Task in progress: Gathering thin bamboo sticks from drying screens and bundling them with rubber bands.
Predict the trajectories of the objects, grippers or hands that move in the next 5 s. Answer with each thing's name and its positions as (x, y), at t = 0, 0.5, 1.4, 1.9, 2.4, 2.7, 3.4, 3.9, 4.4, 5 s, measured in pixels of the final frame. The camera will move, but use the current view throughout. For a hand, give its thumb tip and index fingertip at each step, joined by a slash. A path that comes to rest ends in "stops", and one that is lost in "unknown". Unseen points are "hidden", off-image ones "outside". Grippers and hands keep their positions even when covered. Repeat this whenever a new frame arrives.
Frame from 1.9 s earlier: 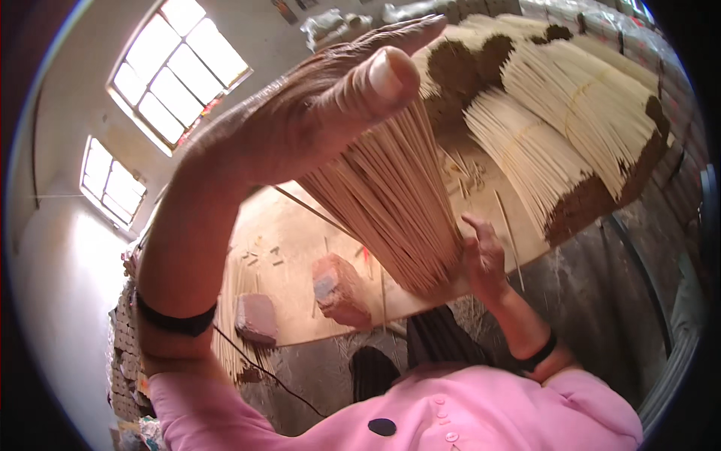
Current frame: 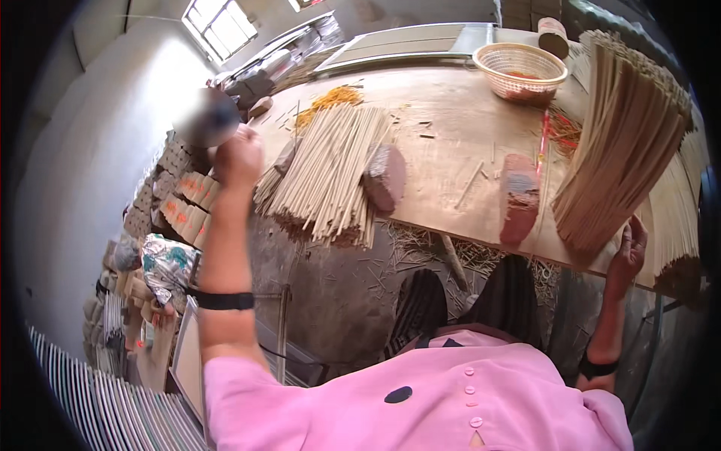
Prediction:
banded bundle of bamboo sticks: (617, 147) (617, 147) (575, 129) hidden hidden hidden (623, 66) stops
left hand: (254, 131)/(254, 133) (529, 301)/(497, 193) (584, 219)/(551, 159) unknown
right hand: (632, 228)/(633, 218) (632, 211)/(626, 198) (671, 166)/(635, 129) unknown

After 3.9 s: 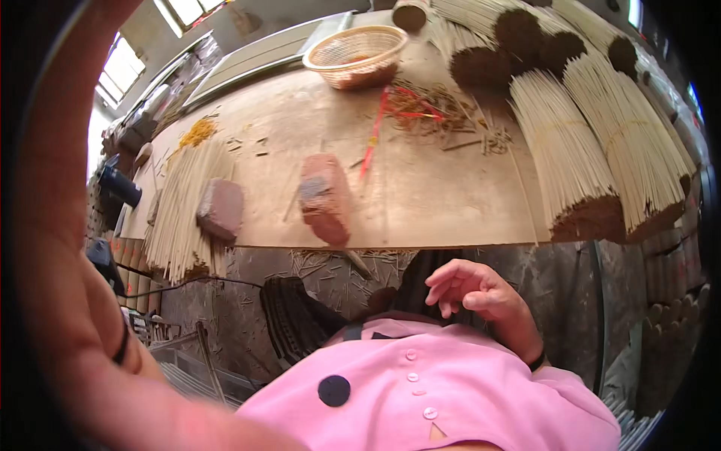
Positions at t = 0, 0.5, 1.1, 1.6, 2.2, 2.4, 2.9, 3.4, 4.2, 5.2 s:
yellow rubber band: hidden hidden hidden hidden hidden hidden (435, 145) (337, 272) (316, 304) (322, 299)
left hand: (217, 327)/(217, 217) (146, 318)/(122, 272) (173, 349)/(159, 311) (144, 257)/(143, 250) (166, 251)/(156, 237) (169, 251)/(160, 240) (195, 253)/(186, 248) (210, 208)/(198, 208) (170, 179)/(167, 184) (169, 167)/(161, 163)
right hand: (466, 302)/(436, 279) (406, 190)/(423, 190) (357, 217)/(363, 231) (317, 242)/(317, 229) (413, 138)/(416, 132) (426, 127)/(429, 127) (444, 132)/(446, 124) (347, 257)/(351, 249) (323, 300)/(327, 286) (330, 298)/(327, 285)

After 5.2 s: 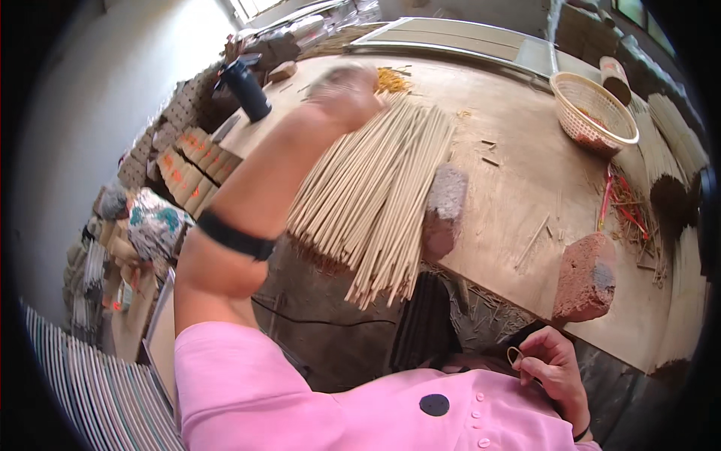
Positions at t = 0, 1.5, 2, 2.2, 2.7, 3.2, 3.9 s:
yellow rubber band: (515, 357) (445, 336) (427, 352) (465, 344) (491, 307) (448, 287) (411, 326)
single thin bamboo stick: hidden hidden (457, 267) (457, 267) (457, 267) (524, 246) (468, 212)
left hand: (386, 101)/(372, 88) (326, 328)/(304, 270) (423, 373)/(411, 335) (476, 331)/(498, 296) (458, 206)/(460, 186) (429, 180)/(401, 169) (386, 151)/(367, 146)
right hand: (525, 361)/(529, 346) (462, 333)/(459, 330) (450, 347)/(447, 344) (485, 345)/(485, 341) (490, 330)/(483, 324) (459, 285)/(446, 302) (432, 306)/(428, 330)

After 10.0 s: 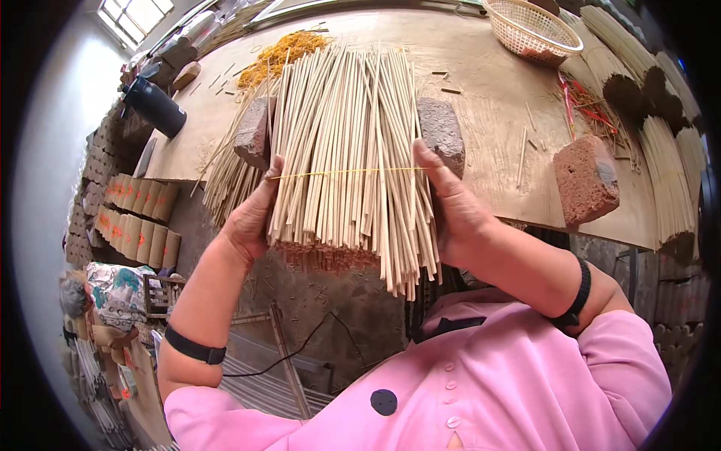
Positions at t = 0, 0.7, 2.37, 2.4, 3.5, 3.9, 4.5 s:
left hand: (275, 160)/(315, 173) (249, 199)/(247, 204) (347, 140)/(338, 139) (345, 147)/(334, 148) (614, 160)/(610, 157) (514, 325)/(514, 327) (482, 320)/(479, 321)
right hand: (424, 140)/(375, 178) (459, 201)/(431, 216) (557, 254)/(540, 252) (555, 254)/(537, 253) (603, 289)/(588, 261) (528, 324)/(522, 315) (497, 352)/(470, 322)

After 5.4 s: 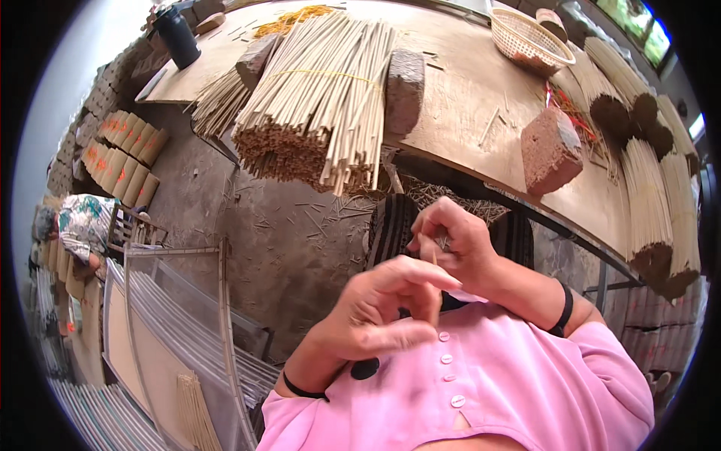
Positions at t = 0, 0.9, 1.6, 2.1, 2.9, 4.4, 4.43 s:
bundle of bamboo sticks: (319, 96) (319, 96) (319, 96) (319, 96) (333, 92) (647, 134) (647, 134)
yellow rubber band: (323, 73) (323, 73) (323, 73) (323, 73) (331, 98) hidden hidden
yellow rubber band: (434, 265) (393, 270) (312, 166) (318, 119) (325, 109) hidden hidden
left hand: (429, 333)/(441, 282) (295, 266)/(321, 213) (211, 161)/(258, 152) (235, 92)/(284, 122) (250, 109)/(294, 120) (639, 149)/(608, 92) (630, 137)/(595, 89)
right hand: (423, 232)/(429, 227) (462, 235)/(421, 174) (401, 117)/(363, 138) (406, 97)/(363, 125) (349, 98)/(336, 127) (648, 191)/(640, 152) (656, 196)/(641, 156)

